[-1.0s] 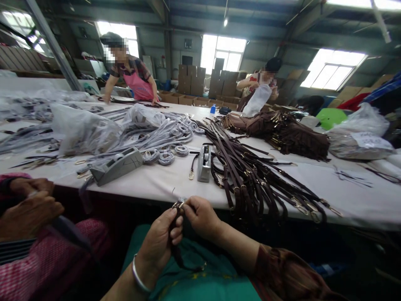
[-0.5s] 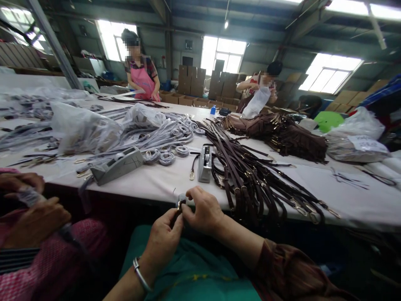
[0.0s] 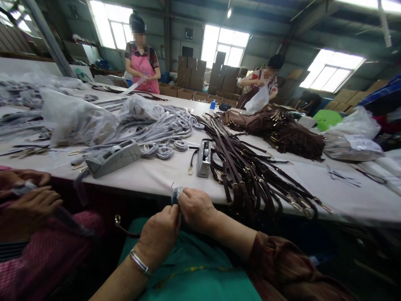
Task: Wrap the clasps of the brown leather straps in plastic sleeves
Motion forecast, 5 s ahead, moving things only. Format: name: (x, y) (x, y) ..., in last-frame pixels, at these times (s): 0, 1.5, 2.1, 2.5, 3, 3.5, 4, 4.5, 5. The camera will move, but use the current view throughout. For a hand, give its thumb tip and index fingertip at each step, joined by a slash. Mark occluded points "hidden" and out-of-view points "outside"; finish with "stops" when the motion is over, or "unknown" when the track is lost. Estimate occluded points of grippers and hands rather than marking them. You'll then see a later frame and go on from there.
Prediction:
brown leather strap with clasps: (133, 234) (173, 177) (180, 204) (181, 210) (174, 231) (178, 206) (183, 210) (186, 202) (185, 199)
long translucent plastic sleeve: (177, 195) (197, 197) (186, 200) (185, 203) (182, 196) (186, 191) (182, 199) (182, 194) (181, 192)
left hand: (181, 214)/(180, 220) (172, 181)/(170, 177) (172, 213)/(170, 220) (168, 218)/(175, 215) (178, 208)/(188, 219) (180, 207)/(177, 215) (184, 218)/(182, 222) (183, 212)/(183, 216) (182, 209)/(181, 215)
right hand: (182, 204)/(182, 206) (195, 181)/(195, 187) (188, 196)/(188, 199) (188, 196)/(188, 200) (188, 197)/(187, 201) (191, 202)/(191, 204) (192, 203)/(191, 202) (192, 193)/(193, 196) (191, 191)/(193, 193)

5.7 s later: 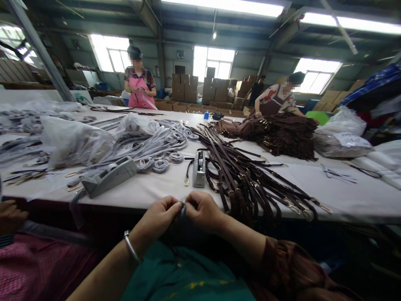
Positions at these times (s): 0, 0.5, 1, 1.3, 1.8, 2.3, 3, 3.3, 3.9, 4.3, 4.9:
brown leather strap with clasps: (179, 214) (160, 180) (194, 160) (189, 159) (187, 156) (182, 169) (177, 180) (185, 186) (165, 192) (174, 189) (178, 161)
long translucent plastic sleeve: (184, 211) (196, 210) (195, 193) (189, 192) (194, 195) (191, 200) (198, 212) (193, 205) (188, 217) (196, 219) (187, 207)
left hand: (187, 205)/(183, 211) (155, 185)/(160, 175) (192, 154)/(191, 159) (187, 150)/(189, 153) (184, 150)/(186, 154) (185, 167)/(181, 174) (187, 183)/(185, 190) (184, 184)/(179, 188) (180, 201)/(180, 204) (171, 194)/(171, 187) (175, 162)/(182, 161)
right hand: (188, 205)/(189, 208) (197, 188)/(198, 188) (202, 153)/(202, 154) (196, 170)/(192, 167) (195, 162)/(190, 165) (188, 170)/(184, 170) (191, 180)/(187, 183) (191, 180)/(192, 183) (190, 198)/(190, 200) (193, 193)/(192, 196) (190, 174)/(191, 176)

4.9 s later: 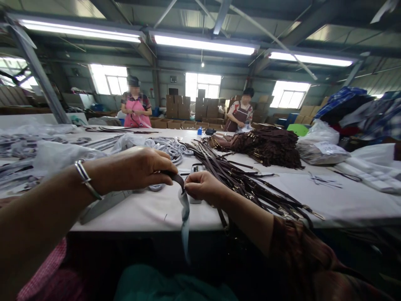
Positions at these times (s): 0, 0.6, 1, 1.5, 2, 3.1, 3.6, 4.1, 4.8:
brown leather strap with clasps: (175, 178) (173, 172) (178, 173) (184, 184) (180, 182) hidden (137, 156) (106, 161) (141, 194)
long translucent plastic sleeve: (185, 222) (189, 210) (190, 205) (191, 209) (180, 182) hidden (137, 156) (99, 178) (141, 194)
left hand: (173, 179)/(179, 178) (173, 174)/(176, 169) (181, 182)/(188, 160) (180, 165)/(179, 165) (122, 131)/(115, 140) unknown
right hand: (186, 189)/(187, 191) (187, 173)/(188, 177) (183, 172)/(182, 176) (193, 182)/(184, 179) (199, 220)/(198, 231) unknown

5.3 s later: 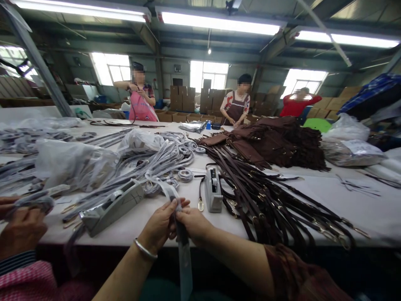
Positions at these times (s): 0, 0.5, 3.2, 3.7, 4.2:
brown leather strap with clasps: (180, 222) (182, 222) (166, 223) (133, 147) hidden
long translucent plastic sleeve: (180, 230) (183, 239) (166, 223) (133, 147) hidden
left hand: (180, 201)/(184, 204) (185, 212)/(188, 217) unknown
right hand: (172, 210)/(173, 220) (179, 205)/(178, 212) (178, 159)/(183, 158) unknown

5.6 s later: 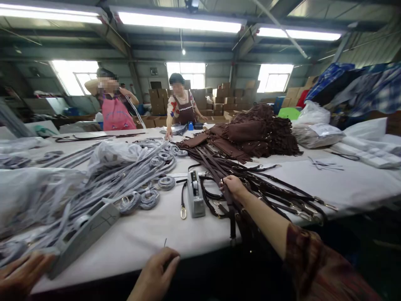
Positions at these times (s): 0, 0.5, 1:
brown leather strap with clasps: (226, 191) (214, 243) (192, 276)
left hand: (180, 257)/(179, 263) (224, 241)/(227, 241) outside
right hand: (221, 176)/(223, 181) outside outside

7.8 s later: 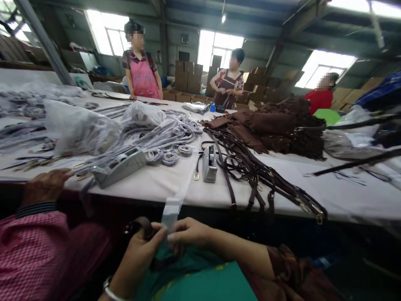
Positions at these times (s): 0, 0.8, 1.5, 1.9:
brown leather strap with clasps: (145, 227) (165, 213) (162, 208) (158, 210)
long translucent plastic sleeve: (174, 205) (187, 197) (183, 203) (183, 204)
left hand: (170, 229)/(169, 233) (168, 217)/(177, 218) (166, 197)/(164, 197) (151, 190)/(158, 188)
right hand: (167, 244)/(165, 246) (190, 209)/(189, 215) (179, 233)/(177, 234) (173, 242)/(170, 243)

